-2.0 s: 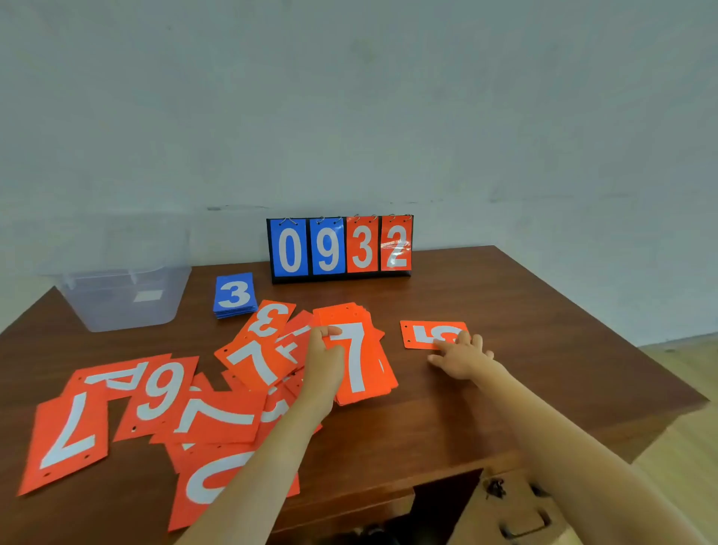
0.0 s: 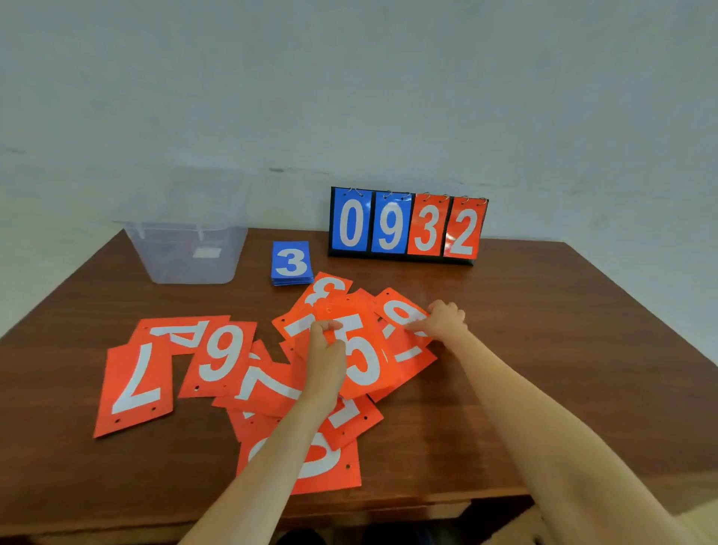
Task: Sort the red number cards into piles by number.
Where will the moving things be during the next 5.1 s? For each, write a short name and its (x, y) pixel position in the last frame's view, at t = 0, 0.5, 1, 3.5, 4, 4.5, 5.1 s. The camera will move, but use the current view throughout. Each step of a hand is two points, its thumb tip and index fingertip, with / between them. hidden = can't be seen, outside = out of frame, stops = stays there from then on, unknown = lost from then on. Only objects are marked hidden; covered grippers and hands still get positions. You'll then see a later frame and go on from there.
stack of red number cards: hidden hidden (397, 376) (386, 366) (360, 364) (376, 373) (390, 393)
red card 9: (404, 316) (456, 316) (426, 340) hidden hidden hidden hidden
red card 7: hidden hidden hidden (379, 366) (354, 364) (369, 374) hidden
red card 0: hidden hidden hidden (434, 354) (441, 355) (463, 352) (394, 394)
right hand: (403, 325)/(432, 307) (476, 322)/(480, 321) (445, 351)/(447, 351) (431, 347)/(434, 325) (425, 365)/(437, 326) (476, 337)/(480, 336) (400, 377)/(422, 366)

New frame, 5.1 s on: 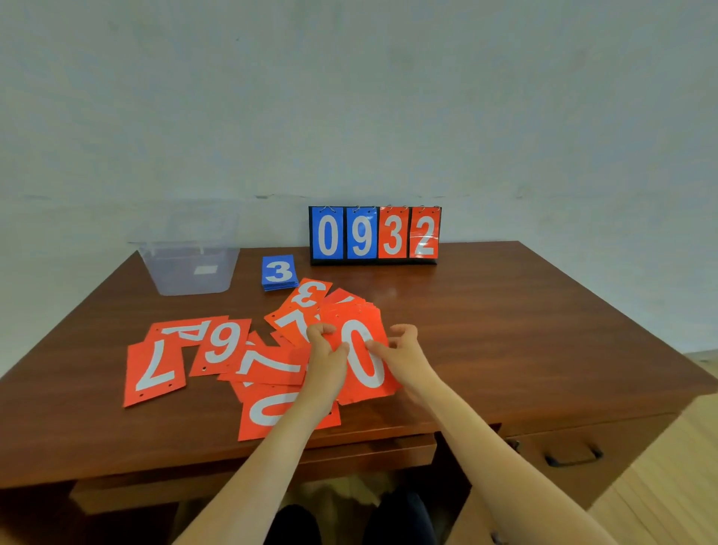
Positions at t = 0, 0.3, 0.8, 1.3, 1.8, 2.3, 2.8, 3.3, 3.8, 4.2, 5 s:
stack of red number cards: (359, 353) (351, 351) (363, 348) (374, 351) (387, 339) (386, 335) (379, 339) (385, 331) (389, 323) (390, 329) (405, 334)
red card 0: (362, 353) (352, 352) (363, 349) (377, 351) hidden hidden hidden hidden hidden hidden hidden
red card 7: (267, 364) (267, 364) (275, 365) (317, 311) (376, 334) (388, 333) (382, 338) hidden hidden hidden hidden
red card 7: (294, 325) (294, 325) (294, 325) (294, 325) (294, 325) (294, 322) (302, 310) (380, 316) (394, 322) (394, 327) (407, 333)
left hand: (342, 341)/(332, 325) (326, 335)/(306, 321) (311, 366)/(298, 369) (305, 305)/(306, 294) (359, 356)/(375, 357) (324, 338)/(311, 319) (306, 295)/(305, 295) (370, 340)/(380, 326) (338, 341)/(324, 320) (350, 386)/(326, 347) (340, 288)/(344, 266)
right hand: (366, 340)/(386, 333) (358, 339)/(365, 341) (371, 333)/(379, 336) (386, 339)/(390, 338) (395, 318)/(388, 324) (395, 328)/(399, 322) (388, 330)/(409, 316) (403, 308)/(406, 296) (402, 317)/(418, 299) (404, 322)/(420, 305) (415, 319)/(430, 294)

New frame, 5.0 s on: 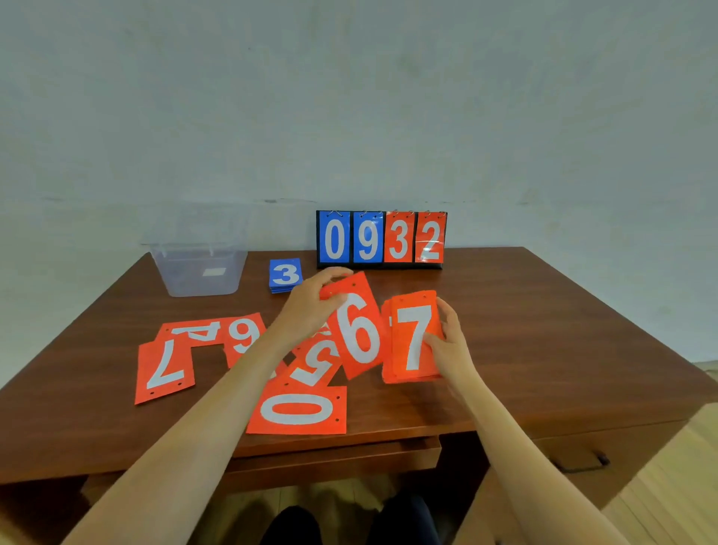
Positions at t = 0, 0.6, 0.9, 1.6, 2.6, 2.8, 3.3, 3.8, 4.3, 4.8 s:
stack of red number cards: (411, 337) (396, 336) (397, 340) (403, 347) (404, 360) (408, 356) (398, 353) (392, 357) (398, 375) (397, 366)
red card 6: (357, 325) (385, 343) (396, 343) (404, 349) (405, 363) (409, 359) hidden hidden hidden hidden
red card 5: (315, 363) (326, 357) (329, 355) hidden (321, 307) (342, 305) (396, 352) (398, 358) (403, 379) (400, 370)
red card with 0 and 1 faces: (297, 409) (297, 409) (297, 409) (297, 409) (297, 409) (297, 409) (297, 409) (288, 393) (303, 430) (362, 375)
red card 4: (325, 311) (325, 311) (325, 311) (325, 311) (337, 289) (366, 304) (305, 326) stops
left hand: (348, 290)/(352, 268) (381, 304)/(365, 279) (350, 366)/(322, 335) (338, 342)/(330, 351) (321, 295)/(322, 296) (337, 298)/(339, 295) (383, 338)/(383, 322) (327, 394)/(326, 368) (323, 416)/(332, 400) (350, 333)/(349, 319)
right hand: (421, 322)/(435, 298) (392, 329)/(405, 306) (407, 326)/(431, 304) (414, 331)/(431, 313) (416, 345)/(432, 328) (420, 343)/(436, 326) (421, 329)/(418, 324) (401, 344)/(425, 319) (409, 367)/(428, 337) (400, 352)/(419, 325)

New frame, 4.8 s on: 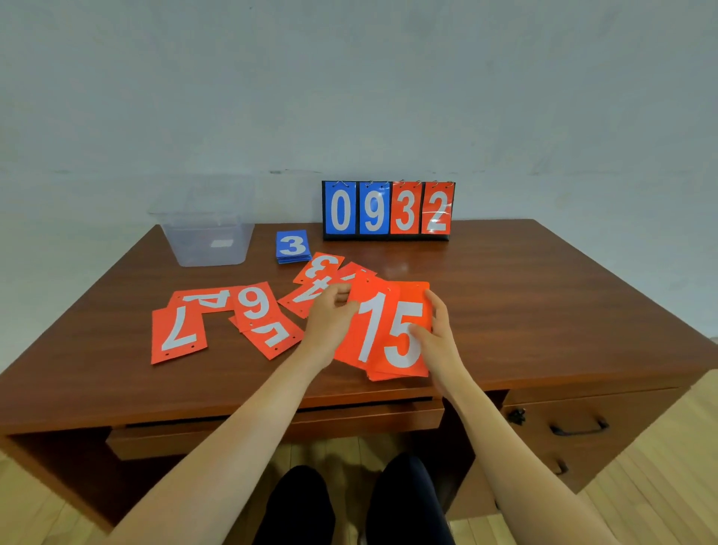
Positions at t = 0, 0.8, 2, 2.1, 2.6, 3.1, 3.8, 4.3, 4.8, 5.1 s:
stack of red number cards: (402, 330) (392, 294) (419, 318) (419, 317) (420, 313) (421, 317) (427, 318) (417, 323) (388, 292) (382, 286)
red card with 0 and 1 faces: (367, 324) (395, 253) (428, 297) (430, 294) (429, 291) hidden hidden hidden hidden hidden
red card 4: (311, 293) (312, 289) (347, 318) (346, 311) (373, 261) (417, 320) (429, 321) (420, 323) hidden hidden
red card 7: (352, 275) (352, 275) (371, 357) (367, 344) (367, 344) (367, 344) (359, 350) (351, 300) (382, 282) (383, 280)
left hand: (356, 297)/(355, 284) (342, 293)/(322, 275) (361, 330)/(324, 294) (360, 323)/(322, 290) (353, 260)/(352, 254) (397, 309)/(382, 301) (361, 357)/(336, 327) (340, 299)/(328, 291) (373, 286)/(358, 281) (342, 274)/(329, 267)
right hand: (406, 317)/(425, 291) (400, 283)/(419, 266) (429, 305)/(449, 285) (430, 303)/(450, 285) (431, 299)/(450, 280) (422, 308)/(451, 286) (438, 307)/(460, 288) (430, 312)/(447, 291) (390, 278)/(407, 269) (390, 276)/(407, 261)

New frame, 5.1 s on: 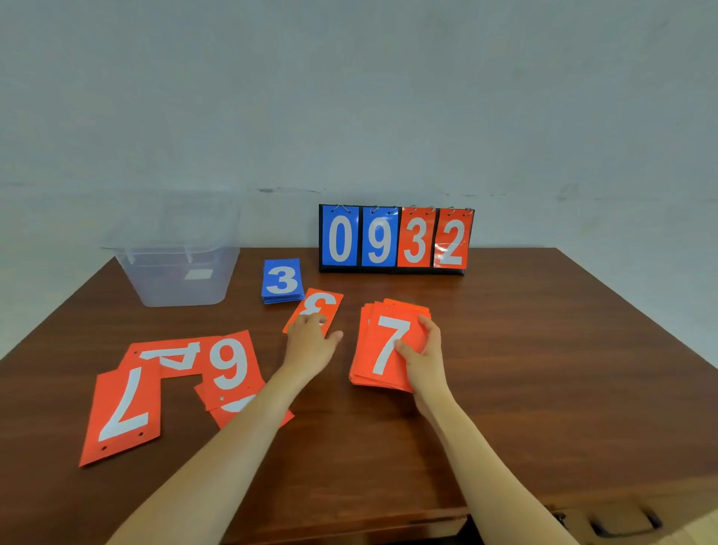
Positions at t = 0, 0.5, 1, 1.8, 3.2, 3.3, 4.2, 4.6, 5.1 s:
stack of red number cards: (389, 345) (406, 353) (445, 398) (459, 418) (404, 399) (405, 405) (401, 410) (381, 370) (338, 369)
red card 7: (392, 346) (412, 354) (455, 405) (477, 427) hidden hidden hidden hidden hidden
red card 3: (314, 312) (338, 337) (363, 390) (427, 381) (402, 403) (403, 409) (401, 415) (382, 370) (340, 369)
left hand: (340, 328)/(324, 316) (327, 348)/(325, 342) (355, 415)/(321, 360) (396, 358)/(384, 340) (372, 396)/(390, 356) (373, 404)/(393, 360) (391, 391)/(375, 375) (367, 392)/(346, 374) (290, 415)/(264, 384)
right hand: (399, 335)/(420, 314) (426, 344)/(440, 322) (468, 386)/(483, 361) (485, 395)/(502, 369) (447, 351)/(454, 346) (446, 352)/(438, 362) (440, 373)/(432, 376) (404, 385)/(437, 365) (344, 372)/(354, 359)

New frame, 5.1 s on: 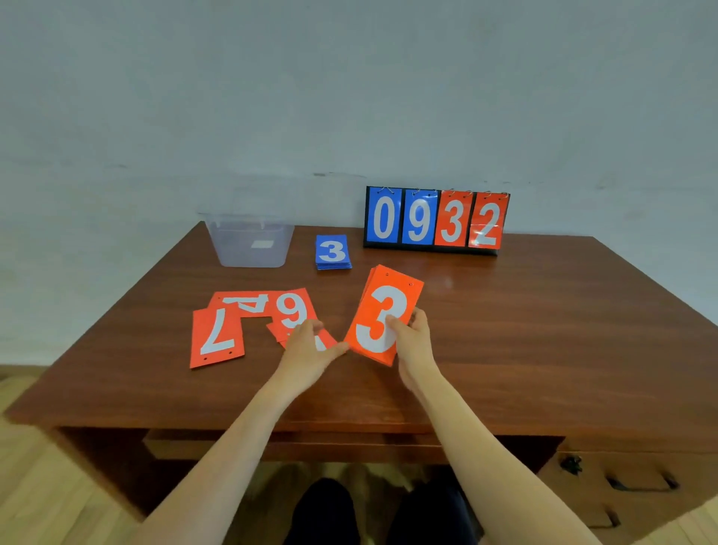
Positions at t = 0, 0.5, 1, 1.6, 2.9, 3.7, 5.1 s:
stack of red number cards: (384, 315) (402, 331) (454, 347) (405, 345) (434, 339) (433, 353) (384, 320)
red card 3: (385, 316) (403, 332) (455, 348) hidden hidden hidden hidden
red card with 5 and 4 faces: (306, 338) (341, 364) (379, 380) (385, 347) (433, 344) (432, 359) hidden
red card 6: (292, 311) (292, 311) (292, 311) (292, 311) (351, 359) (335, 370) (386, 319)
red card 7: (217, 335) (217, 335) (217, 335) (217, 335) (217, 335) (217, 335) (327, 348)
left hand: (346, 342)/(324, 321) (358, 404)/(349, 370) (386, 391)/(391, 383) (370, 330)/(362, 312) (362, 358)/(369, 344) (343, 375)/(300, 339) (333, 368)/(323, 337)
right hand: (388, 316)/(397, 309) (407, 331)/(418, 326) (461, 343)/(470, 335) (418, 327)/(414, 320) (444, 328)/(466, 314) (443, 342)/(469, 320) (392, 316)/(398, 294)

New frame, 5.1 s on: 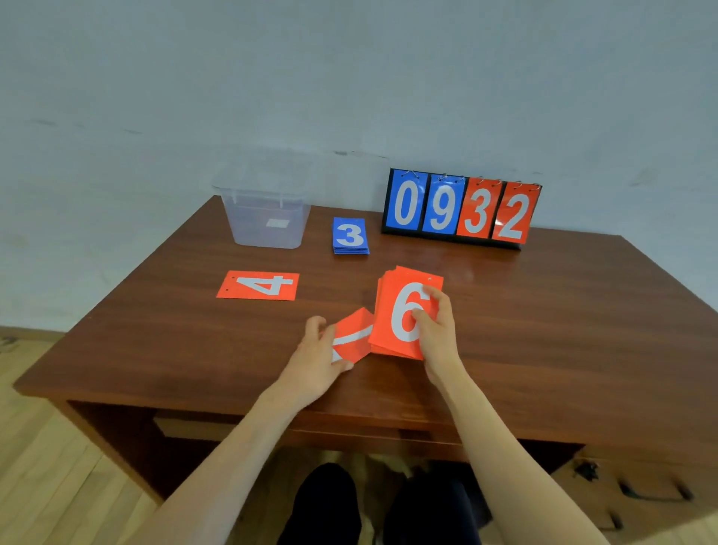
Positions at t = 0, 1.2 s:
stack of red number cards: (405, 312) (452, 346)
red card 6: (409, 312) (462, 348)
left hand: (350, 359)/(341, 326) (356, 347)/(327, 319)
right hand: (414, 308)/(422, 286) (463, 337)/(473, 316)

